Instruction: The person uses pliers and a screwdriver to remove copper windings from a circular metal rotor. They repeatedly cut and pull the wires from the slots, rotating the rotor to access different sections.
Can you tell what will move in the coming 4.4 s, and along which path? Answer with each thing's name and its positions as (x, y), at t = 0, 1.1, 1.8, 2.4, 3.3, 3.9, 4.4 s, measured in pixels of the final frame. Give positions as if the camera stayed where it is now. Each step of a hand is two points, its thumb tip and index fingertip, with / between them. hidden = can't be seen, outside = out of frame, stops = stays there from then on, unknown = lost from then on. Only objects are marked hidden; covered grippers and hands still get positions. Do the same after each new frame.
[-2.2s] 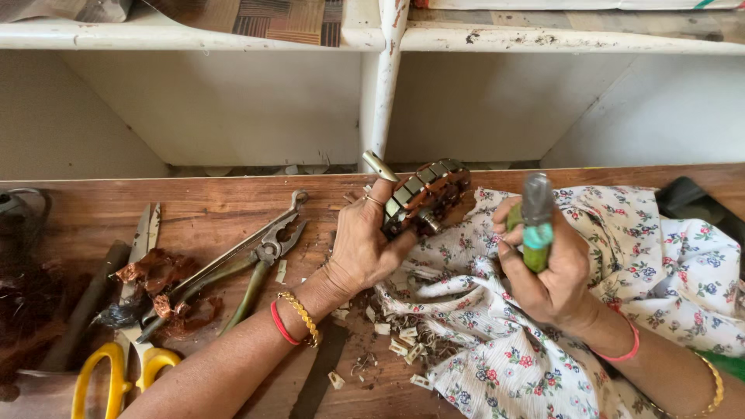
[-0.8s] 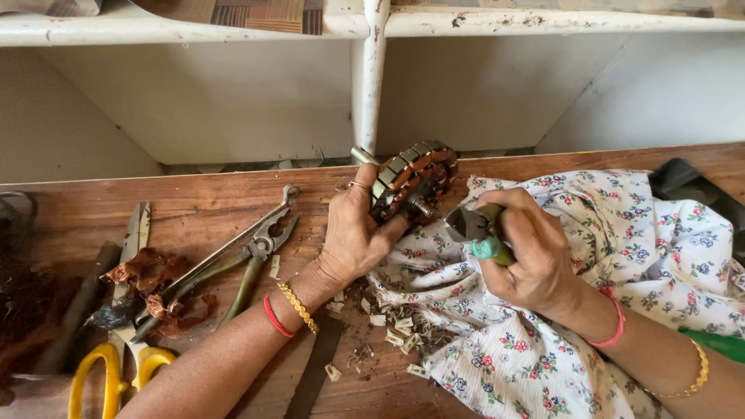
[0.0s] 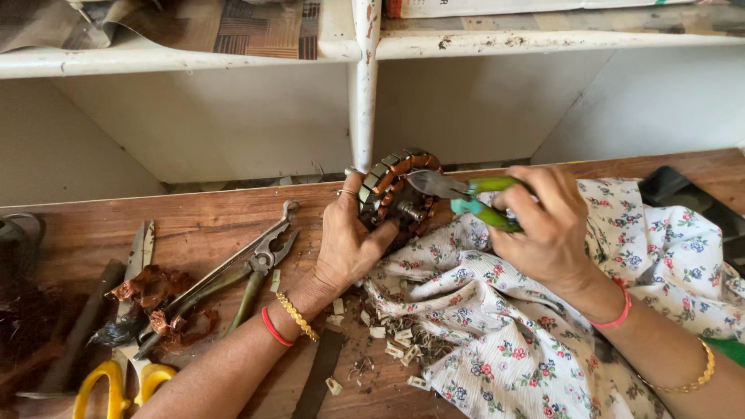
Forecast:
round metal rotor with copper windings: (399, 196) (394, 198) (440, 207) (459, 235) (398, 219) (401, 229) (408, 235)
green-handled cutting pliers: (468, 196) (470, 195) (481, 176) (497, 169) (497, 200) (486, 213) (532, 186)
left hand: (388, 225)/(364, 162) (383, 222)/(369, 180) (427, 236)/(417, 211) (437, 228)/(432, 202) (420, 196)/(397, 207) (435, 210)/(408, 217) (435, 219)/(416, 221)
right hand: (492, 207)/(510, 204) (492, 208)/(500, 200) (465, 225)/(478, 196) (485, 224)/(470, 185) (538, 184)/(535, 172) (537, 209)/(516, 183) (524, 191)/(520, 165)

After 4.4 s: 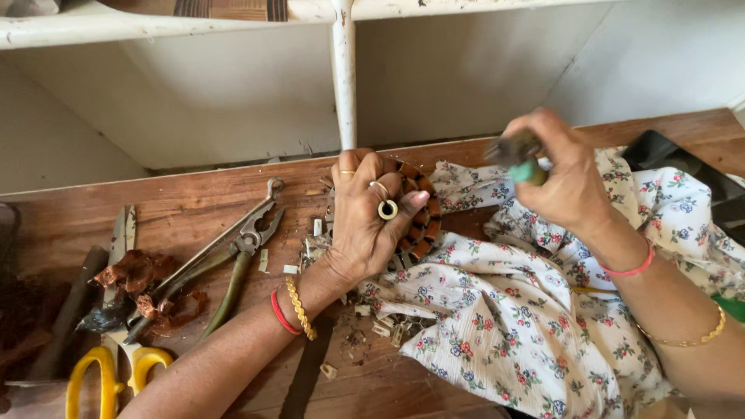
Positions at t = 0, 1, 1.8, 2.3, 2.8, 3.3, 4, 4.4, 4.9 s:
round metal rotor with copper windings: (396, 214) (403, 229) (400, 225) (396, 228) (398, 229) (411, 230) (408, 217) stops
green-handled cutting pliers: (521, 161) (470, 184) (497, 144) (477, 161) (473, 174) (491, 173) (635, 137) (483, 186) (587, 122)
left hand: (422, 196)/(403, 199) (434, 219)/(409, 213) (446, 278)/(364, 167) (387, 291)/(347, 164) (318, 230)/(319, 206) (451, 195)/(439, 225) (393, 155)/(399, 209) (413, 168)/(408, 222) (429, 181)/(411, 233)
right hand: (513, 166)/(509, 139) (516, 188)/(491, 154) (508, 170)/(519, 148) (495, 182)/(494, 154) (493, 187)/(490, 158) (501, 174)/(509, 156) (558, 159)/(567, 125) (526, 187)/(506, 154) (548, 148)/(551, 121)

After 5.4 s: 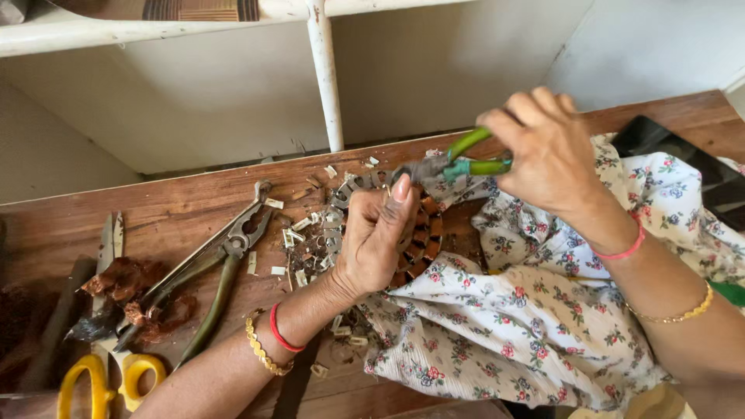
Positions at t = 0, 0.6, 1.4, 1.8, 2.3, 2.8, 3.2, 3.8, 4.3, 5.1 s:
round metal rotor with copper windings: (390, 229) (396, 229) (385, 230) (387, 213) (400, 180) (360, 176) (354, 180) (358, 188) (369, 197) (373, 192)
green-handled cutting pliers: (456, 159) (503, 118) (441, 209) (443, 184) (490, 156) (467, 177) (453, 159) (478, 135) (475, 151) (527, 130)
left hand: (409, 187)/(393, 238) (308, 117)/(335, 179) (333, 133)/(372, 142) (366, 226)/(362, 181) (404, 194)/(389, 161) (358, 167)/(346, 149) (343, 163)/(339, 144) (346, 172)/(346, 155) (350, 175)/(349, 164) (355, 192)/(342, 178)
right hand: (502, 156)/(488, 126) (508, 148)/(523, 123) (442, 226)/(430, 190) (428, 227)/(433, 188) (456, 197)/(465, 184) (452, 228)/(449, 194) (439, 204)/(456, 188) (511, 141)/(515, 104) (477, 158)/(505, 129) (481, 138)/(492, 101)

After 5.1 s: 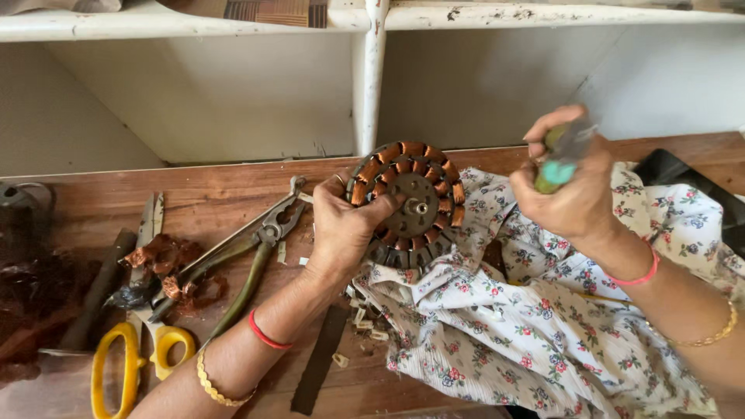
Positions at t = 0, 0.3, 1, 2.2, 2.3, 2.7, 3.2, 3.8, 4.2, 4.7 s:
round metal rotor with copper windings: (406, 205) (413, 215) (412, 222) (414, 216) (413, 205) (465, 187) (434, 166) (416, 177) (408, 161) (400, 136)
green-handled cutting pliers: (559, 161) (508, 174) (459, 182) (511, 179) (530, 166) (513, 169) (524, 163) (511, 184) (512, 165) (509, 143)
left hand: (393, 203)/(382, 189) (401, 213)/(399, 201) (406, 221)/(405, 194) (422, 211)/(391, 174) (425, 219)/(403, 185) (429, 212)/(437, 180) (422, 184)/(404, 159) (416, 184)/(399, 154) (406, 173)/(392, 148) (400, 161)/(381, 133)
right hand: (515, 164)/(529, 133) (497, 168)/(513, 145) (509, 171)/(510, 150) (519, 198)/(530, 178) (521, 193)/(539, 177) (519, 195)/(528, 167) (520, 195)/(544, 179) (511, 201)/(535, 170) (508, 195)/(508, 171) (501, 172)/(499, 160)

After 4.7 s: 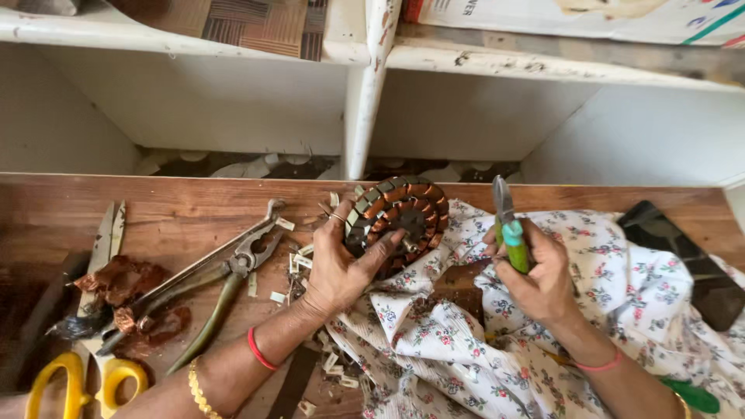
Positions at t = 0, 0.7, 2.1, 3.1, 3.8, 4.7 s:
round metal rotor with copper windings: (398, 222) (407, 261) stops
green-handled cutting pliers: (509, 230) (493, 271) (465, 317) (453, 306) (456, 312) (456, 306)
left hand: (395, 252)/(378, 213) (404, 269)/(388, 232) (398, 284)/(383, 260) (398, 276)/(380, 255) (398, 280)/(378, 265) (399, 280)/(381, 253)
right hand: (498, 259)/(497, 247) (492, 294)/(487, 279) (490, 385)/(475, 371) (467, 366)/(453, 349) (492, 381)/(462, 368) (478, 367)/(475, 351)

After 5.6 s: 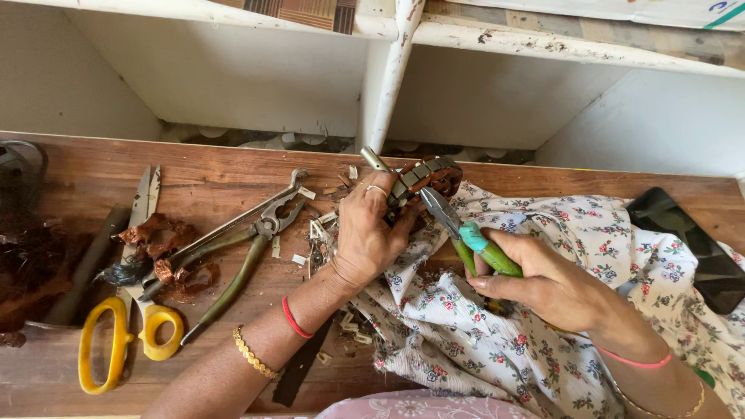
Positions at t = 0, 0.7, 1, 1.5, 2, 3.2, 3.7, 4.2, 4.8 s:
green-handled cutting pliers: (467, 237) (461, 239) (458, 236) (468, 233) (463, 240) (464, 240) (462, 243) (495, 234) (495, 243)
left hand: (418, 206)/(403, 174) (417, 206)/(405, 167) (412, 203)/(400, 172) (418, 200)/(400, 164) (415, 205)/(406, 166) (415, 205)/(407, 165) (414, 204)/(405, 166) (415, 190)/(398, 166) (413, 197)/(397, 178)
right hand: (472, 285)/(483, 280) (457, 277)/(457, 265) (454, 278)/(465, 264) (495, 295)/(479, 284) (486, 296)/(458, 281) (494, 295)/(454, 275) (473, 280)/(457, 270) (508, 257)/(511, 261) (506, 193)/(519, 153)

